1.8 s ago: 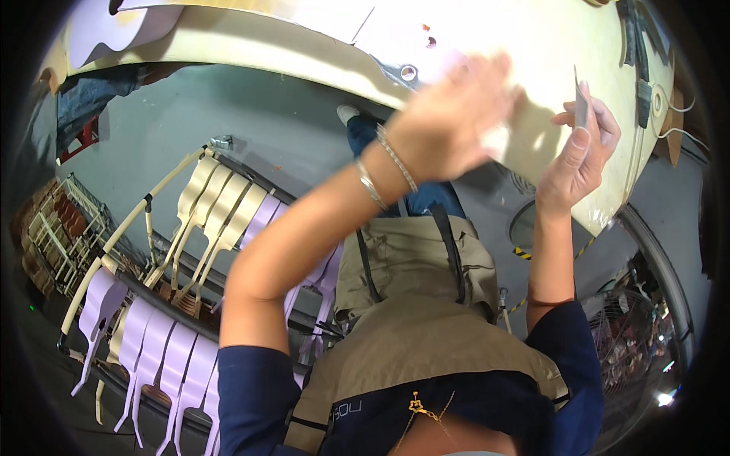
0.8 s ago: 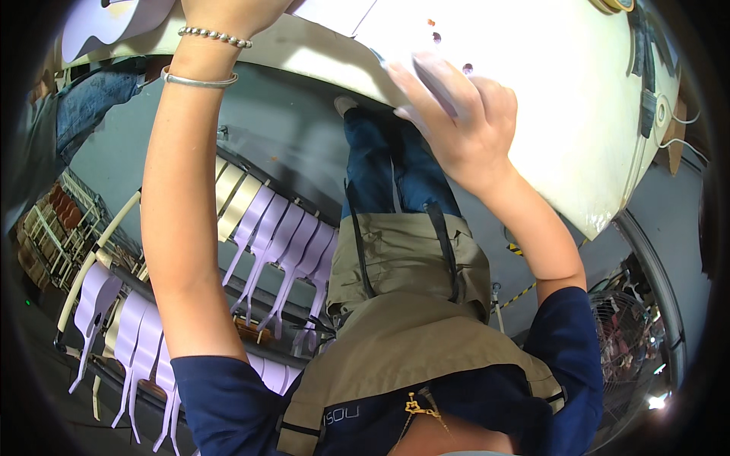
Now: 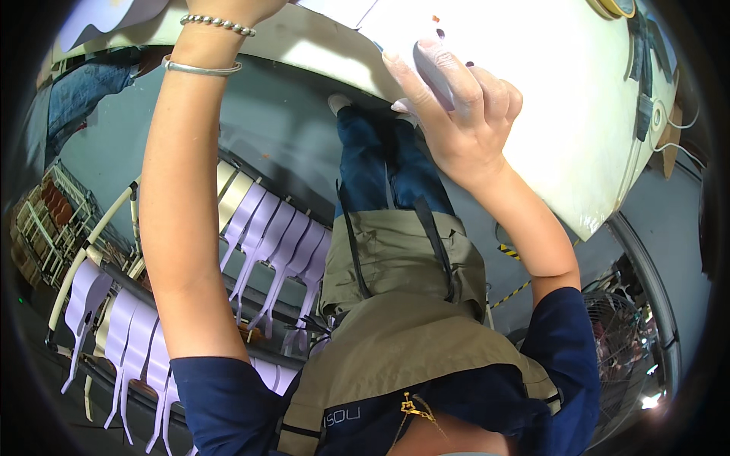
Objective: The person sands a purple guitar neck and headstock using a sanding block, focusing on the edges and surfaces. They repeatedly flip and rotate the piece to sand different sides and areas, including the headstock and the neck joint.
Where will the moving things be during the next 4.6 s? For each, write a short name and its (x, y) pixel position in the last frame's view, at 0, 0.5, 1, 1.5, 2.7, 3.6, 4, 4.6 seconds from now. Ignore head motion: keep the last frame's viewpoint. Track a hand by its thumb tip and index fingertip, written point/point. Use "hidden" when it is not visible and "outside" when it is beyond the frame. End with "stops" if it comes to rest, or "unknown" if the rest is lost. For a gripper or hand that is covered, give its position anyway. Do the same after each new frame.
purple ukulele: (234, 2) (225, 11) (230, 6) outside outside outside outside outside
thin grey sandpaper pad: (433, 75) (429, 77) (439, 82) (607, 220) outside hidden outside outside
left hand: outside outside outside (476, 141)/(491, 86) outside outside outside outside
right hand: (411, 98)/(396, 66) (400, 93)/(384, 64) (401, 99)/(393, 65) (596, 218)/(621, 187) unknown

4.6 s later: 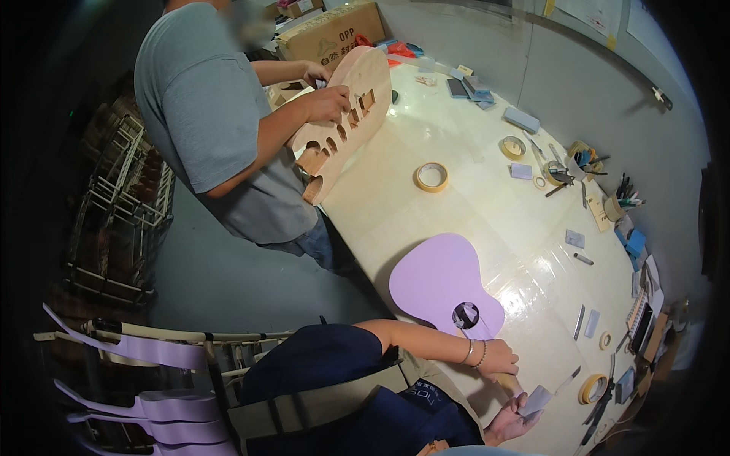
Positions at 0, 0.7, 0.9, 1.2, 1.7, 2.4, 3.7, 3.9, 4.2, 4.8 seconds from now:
purple ukulele: (484, 340) (477, 337) (488, 361) (490, 364) (497, 371) (494, 368) (495, 369) (499, 372) stops
thin grey sandpaper pad: (534, 401) (498, 426) (484, 444) (507, 428) (507, 415) (508, 415) (507, 413) (510, 418) (504, 413) (508, 419)
left hand: (489, 382)/(512, 372) (506, 399)/(507, 380) (502, 401)/(503, 388) (498, 398)/(498, 388) (501, 404)/(500, 395) (496, 398)/(499, 390) (495, 395)/(499, 389) (497, 402)/(500, 391) stops
right hand: (542, 410)/(543, 393) (500, 436)/(509, 418) (487, 440)/(500, 435) (502, 420)/(518, 421) (498, 413)/(514, 411) (496, 405)/(515, 405) (497, 405)/(516, 405) (498, 407)/(516, 407) (495, 405)/(514, 405) (500, 411)/(515, 410)

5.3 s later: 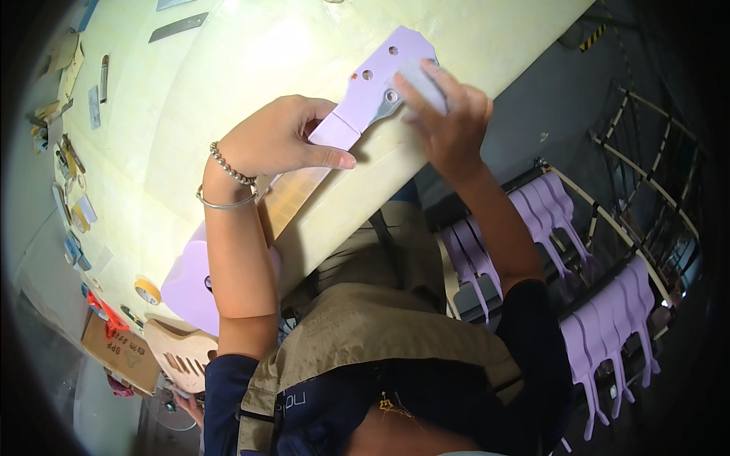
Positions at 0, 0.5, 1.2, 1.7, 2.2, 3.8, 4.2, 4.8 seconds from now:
purple ukulele: (285, 199) (287, 198) (271, 216) (271, 216) (271, 216) (271, 216) (271, 216) (274, 229)
thin grey sandpaper pad: (422, 87) (434, 83) (536, 119) (568, 22) outside (290, 6) outside (174, 3)
left hand: (355, 167)/(338, 141) (354, 165)/(343, 137) (429, 125)/(372, 51) (533, 135)/(525, 108) (389, 104)/(408, 99) (402, 159)/(381, 152) (375, 200)/(359, 188) (308, 146)/(292, 144)
right hand: (404, 110)/(395, 79) (411, 110)/(405, 78) (522, 121)/(529, 92) (570, 28)/(548, 7) outside (281, 5)/(278, 8) (202, 8)/outside outside

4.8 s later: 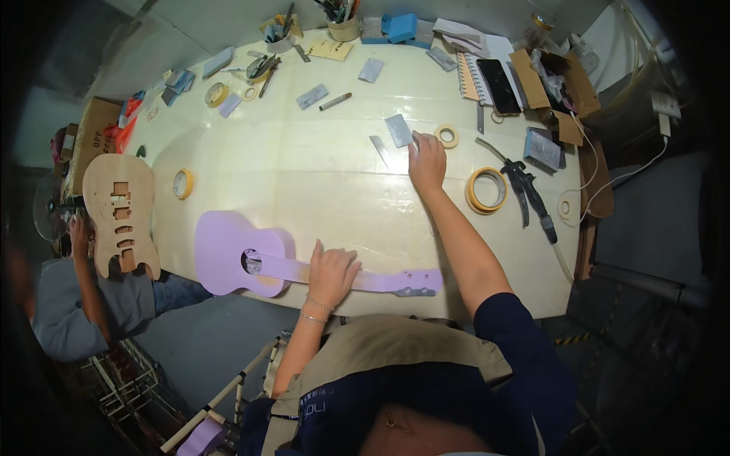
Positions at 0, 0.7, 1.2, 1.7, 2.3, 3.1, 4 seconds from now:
purple ukulele: (306, 272) (308, 273) (308, 270) (303, 272) (314, 275) (324, 292) (330, 288)
blue-grey sanding block: (542, 149) (542, 149) (542, 149) (545, 144) (470, 315) (432, 307) (447, 309)
left hand: (359, 265)/(355, 256) (353, 260)/(351, 261) (353, 257)/(351, 260) (350, 259)/(346, 263) (375, 299)/(371, 278) (368, 311)/(371, 294) (366, 313)/(370, 294)
right hand: (409, 146)/(415, 133) (407, 148)/(411, 136) (410, 146)/(409, 137) (531, 153)/(544, 124) (479, 305)/(489, 285) (426, 295)/(445, 294) (441, 296)/(457, 298)

